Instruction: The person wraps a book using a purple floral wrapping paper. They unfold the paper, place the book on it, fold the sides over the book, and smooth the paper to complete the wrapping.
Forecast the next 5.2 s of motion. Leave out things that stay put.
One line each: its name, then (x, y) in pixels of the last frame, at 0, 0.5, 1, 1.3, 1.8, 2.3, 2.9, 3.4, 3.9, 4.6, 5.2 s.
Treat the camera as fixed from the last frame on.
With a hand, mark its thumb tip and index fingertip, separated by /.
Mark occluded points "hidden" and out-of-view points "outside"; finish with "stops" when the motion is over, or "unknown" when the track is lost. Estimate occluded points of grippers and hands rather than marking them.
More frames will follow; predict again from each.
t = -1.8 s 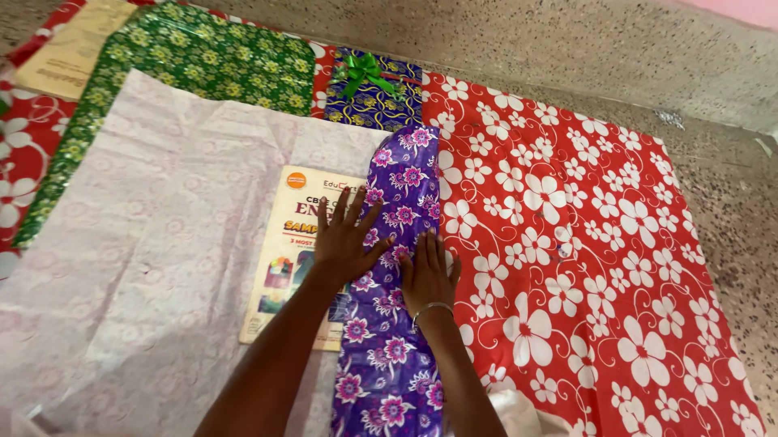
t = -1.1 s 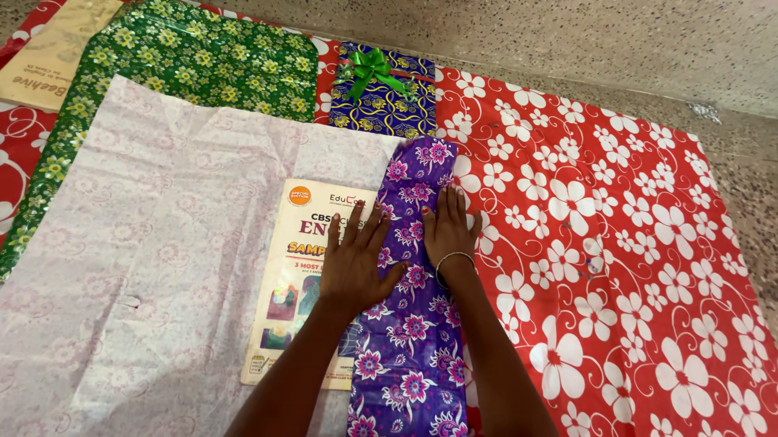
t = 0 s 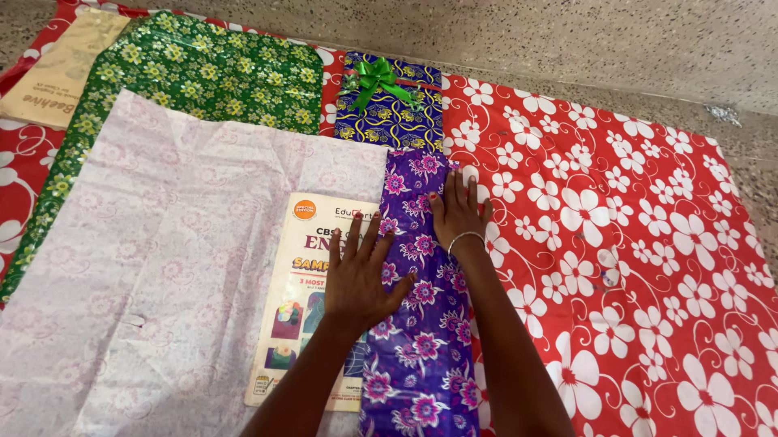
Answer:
purple floral wrapping paper: (261, 297) (259, 297) (260, 301) (262, 302) (260, 303) (259, 308) (255, 311) (254, 309) (255, 312) (251, 312) (247, 327)
left hand: (413, 278)/(389, 231) (411, 279)/(388, 222) (413, 279)/(388, 221) (414, 275)/(390, 219) (412, 276)/(389, 219) (411, 278)/(393, 224) (410, 311)/(398, 259) (404, 322)/(393, 270) (397, 333)/(389, 283) (393, 364)/(386, 311) (390, 400)/(393, 342)
right hand: (433, 195)/(452, 171) (437, 181)/(453, 162) (436, 197)/(453, 173) (438, 225)/(455, 199) (437, 235)/(453, 207) (437, 258)/(452, 230) (436, 286)/(453, 252) (434, 322)/(455, 284) (435, 366)/(457, 321) (437, 414)/(458, 368) (464, 433)/(455, 396)

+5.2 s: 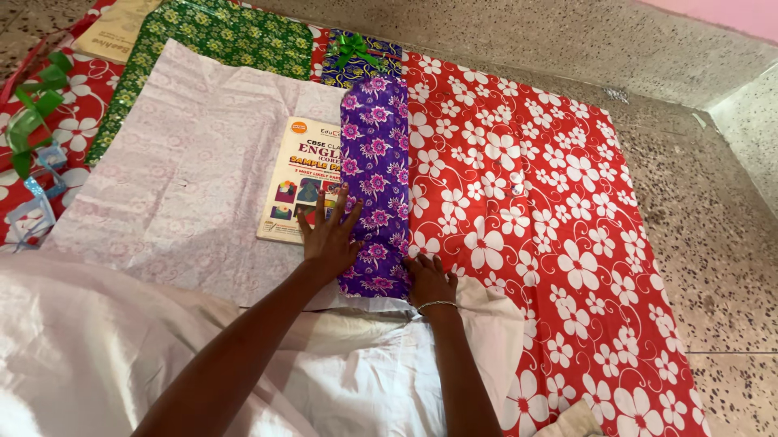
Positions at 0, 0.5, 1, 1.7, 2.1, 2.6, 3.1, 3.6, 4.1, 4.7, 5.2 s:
left hand: (358, 244)/(361, 201) (354, 237)/(358, 201) (358, 254)/(356, 219) (354, 255)/(353, 217) (355, 297)/(352, 252) (352, 298)/(347, 258) (353, 298)/(348, 258) (353, 301)/(350, 263) (353, 302)/(349, 263) stops
right hand: (411, 278)/(406, 258) (416, 283)/(406, 262) (413, 288)/(410, 285) (423, 299)/(422, 297) (415, 284)/(432, 275) (403, 300)/(421, 297) (408, 314)/(421, 300) (413, 314)/(426, 300) (413, 306)/(431, 304) (421, 269)/(441, 275) (428, 286)/(439, 284)

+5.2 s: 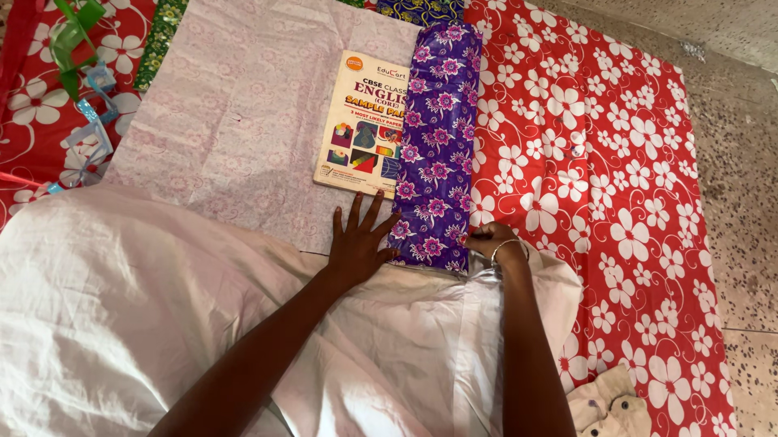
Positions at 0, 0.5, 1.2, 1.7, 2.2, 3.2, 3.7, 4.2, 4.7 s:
purple floral wrapping paper: (316, 129) (315, 128) (315, 128) (313, 126) (317, 121) (319, 120) (322, 125) (327, 116) (325, 113)
left hand: (399, 254)/(398, 212) (398, 254)/(398, 212) (397, 255)/(397, 214) (396, 255)/(398, 213) (457, 212)/(460, 188) (431, 211)/(435, 174) (353, 210)/(345, 170) (345, 231)/(333, 195) (335, 218)/(330, 199)
right hand: (463, 242)/(473, 241) (465, 247)/(473, 240) (464, 215)/(463, 228) (457, 226)/(464, 233) (456, 229)/(458, 231) (474, 233)/(484, 236) (412, 221)/(422, 205) (352, 232)/(364, 214) (336, 216)/(346, 181)

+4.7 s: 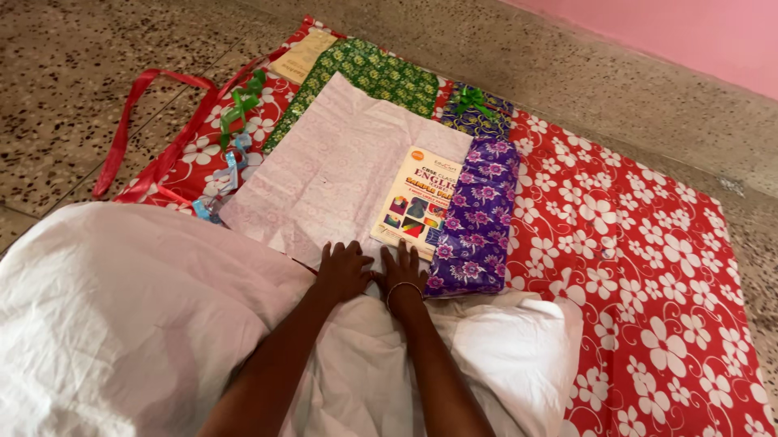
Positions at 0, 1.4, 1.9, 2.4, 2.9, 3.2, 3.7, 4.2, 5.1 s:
purple floral wrapping paper: (377, 189) (372, 194) (382, 195) (396, 201) (407, 198) (409, 199) (388, 196) (380, 187) (401, 197)
left hand: (370, 277)/(369, 260) (279, 184)/(267, 163) (294, 186)/(306, 182) (318, 193)/(322, 181) (334, 237)/(328, 204) (333, 245)/(329, 217) unknown
right hand: (372, 275)/(385, 246) (312, 239)/(324, 206) (310, 241)/(320, 211) (314, 241)/(319, 225) (307, 266)/(310, 246) (309, 256)/(311, 235) (320, 220)/(327, 194) (282, 250)/(278, 225) (304, 249)/(304, 226)

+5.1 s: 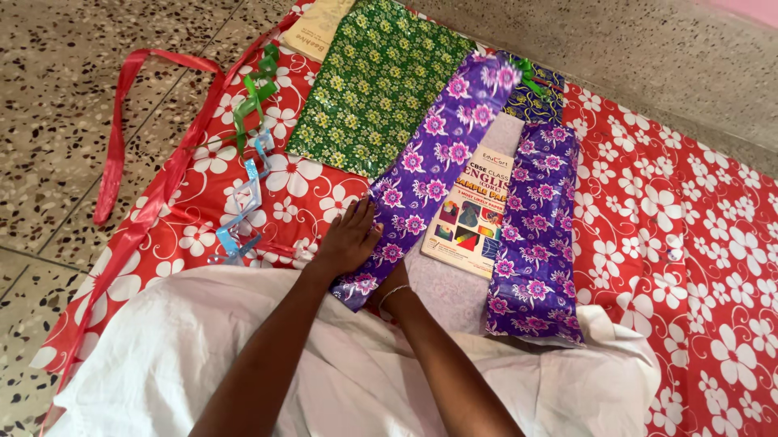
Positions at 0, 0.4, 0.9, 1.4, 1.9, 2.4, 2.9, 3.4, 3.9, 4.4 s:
purple floral wrapping paper: (459, 204) (464, 198) (469, 202) stops
left hand: (381, 230)/(370, 205) (387, 227)/(369, 201) (374, 235)/(364, 208) (346, 249)/(336, 229) (355, 239)/(347, 237) (396, 279)/(345, 227) (343, 278)/(327, 240) (381, 255)/(369, 221) (380, 260)/(368, 229) (378, 267)/(368, 233)
right hand: (350, 266)/(349, 239) (352, 294)/(350, 271) (383, 271)/(416, 235) (387, 271)/(396, 252) (400, 270)/(411, 244) (409, 263)/(408, 242) (408, 271)/(411, 251) (406, 277)/(407, 258) (406, 279)/(409, 262) (376, 251)/(374, 232)

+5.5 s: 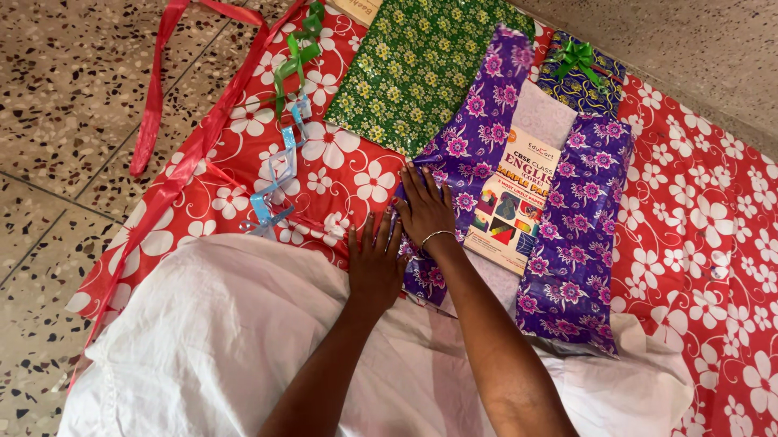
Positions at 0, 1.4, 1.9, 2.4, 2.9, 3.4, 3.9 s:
purple floral wrapping paper: (511, 197) (519, 204) (516, 199) (516, 196) (518, 199) (529, 214) (515, 199)
left hand: (405, 255)/(397, 219) (390, 268)/(390, 236) (388, 270)/(386, 232) (391, 255)/(383, 221) (400, 239)/(392, 223) (430, 241)/(426, 224) (391, 239)/(385, 228)
right hand: (397, 200)/(404, 169) (397, 235)/(407, 201) (412, 286)/(436, 244) (428, 305)/(459, 259) stops

